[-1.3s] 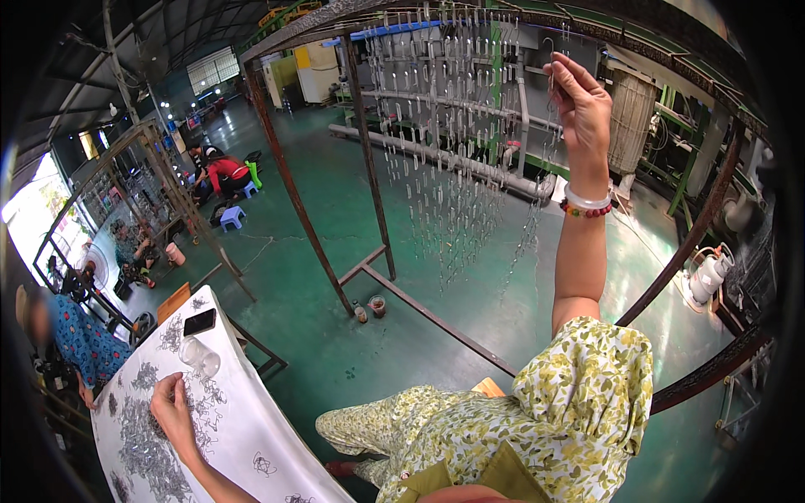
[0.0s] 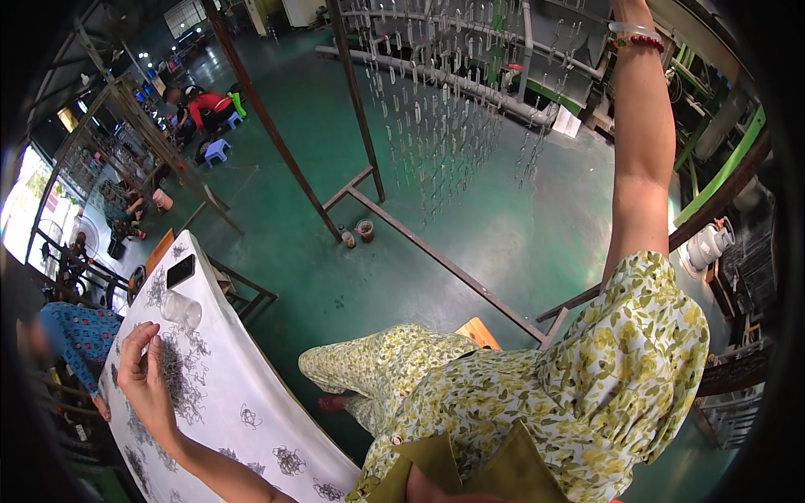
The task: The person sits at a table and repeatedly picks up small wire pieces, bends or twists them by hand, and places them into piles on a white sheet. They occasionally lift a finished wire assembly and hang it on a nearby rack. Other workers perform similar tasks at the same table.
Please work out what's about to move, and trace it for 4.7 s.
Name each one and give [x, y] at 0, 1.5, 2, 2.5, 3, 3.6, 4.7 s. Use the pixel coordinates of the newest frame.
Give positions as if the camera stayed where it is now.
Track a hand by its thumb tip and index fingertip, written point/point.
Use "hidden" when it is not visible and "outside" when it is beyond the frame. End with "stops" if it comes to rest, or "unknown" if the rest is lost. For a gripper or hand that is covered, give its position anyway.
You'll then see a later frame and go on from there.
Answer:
long chain of linked wire pieces with hook: [555, 101] [552, 120] [552, 120] [552, 120] [552, 120] [552, 120] hidden
left hand: [153, 339]/[153, 330] [167, 428]/[160, 420] [171, 438]/[163, 429] [171, 420]/[167, 411] [174, 413]/[170, 404] [168, 415]/[166, 406] [353, 380]/[353, 377]
right hand: outside [501, 197]/[497, 196] [498, 212]/[495, 214] [508, 193]/[517, 186] [506, 207]/[509, 197] [530, 241]/[528, 241] [273, 309]/[263, 300]

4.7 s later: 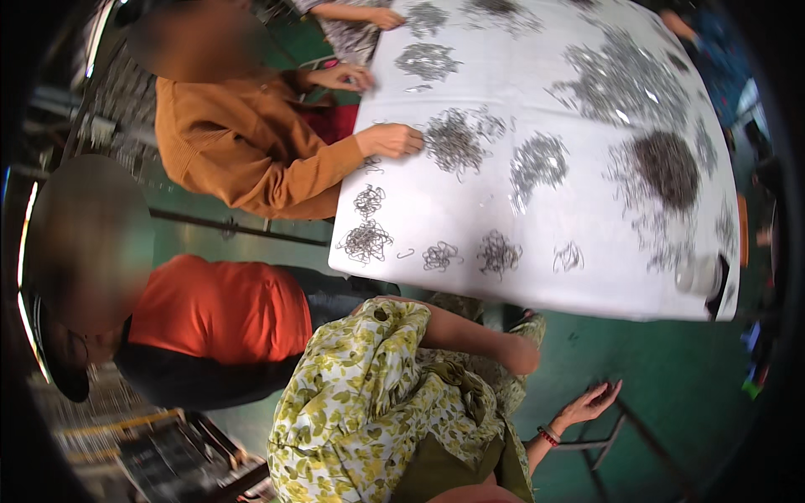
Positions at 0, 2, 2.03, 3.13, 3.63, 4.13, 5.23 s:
wooden-top stool with metal legs: hidden [410, 389] [410, 388] [429, 345] [441, 313] [444, 315] [410, 385]
small wire piece: hidden hidden hidden hidden hidden [415, 391] [367, 389]
left hand: [511, 366]/[513, 365] [519, 399]/[519, 394] [516, 400]/[516, 395] [441, 394]/[445, 395] [418, 387]/[411, 390] [421, 389]/[418, 388] [373, 395]/[377, 393]
right hand: [606, 385]/[619, 380] [430, 338]/[437, 328] [431, 338]/[438, 328] [431, 279]/[435, 267] [422, 301]/[412, 279] [429, 296]/[421, 271] [404, 340]/[393, 328]

